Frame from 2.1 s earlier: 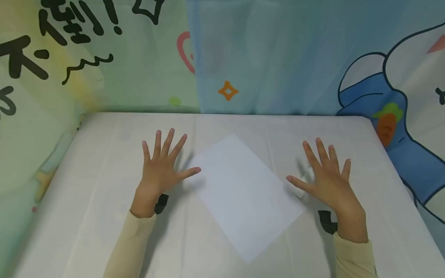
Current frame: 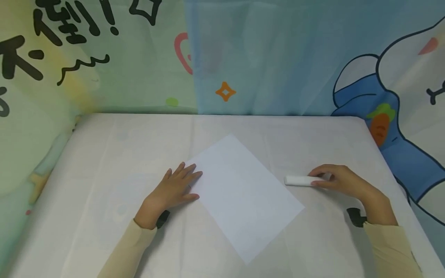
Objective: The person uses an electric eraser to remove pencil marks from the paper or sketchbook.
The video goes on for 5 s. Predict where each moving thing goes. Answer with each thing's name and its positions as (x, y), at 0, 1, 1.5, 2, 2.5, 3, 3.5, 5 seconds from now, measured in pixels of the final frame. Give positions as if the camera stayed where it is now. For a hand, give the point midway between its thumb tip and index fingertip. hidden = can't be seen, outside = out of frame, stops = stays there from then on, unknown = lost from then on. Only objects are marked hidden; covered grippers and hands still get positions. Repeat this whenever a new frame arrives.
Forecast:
white electric eraser: (305, 181) (305, 182) (302, 178) (292, 164) (287, 159) (275, 154) (264, 153) (259, 148)
right hand: (320, 178) (316, 184) (312, 178) (303, 168) (291, 158) (277, 154) (268, 153) (262, 148)

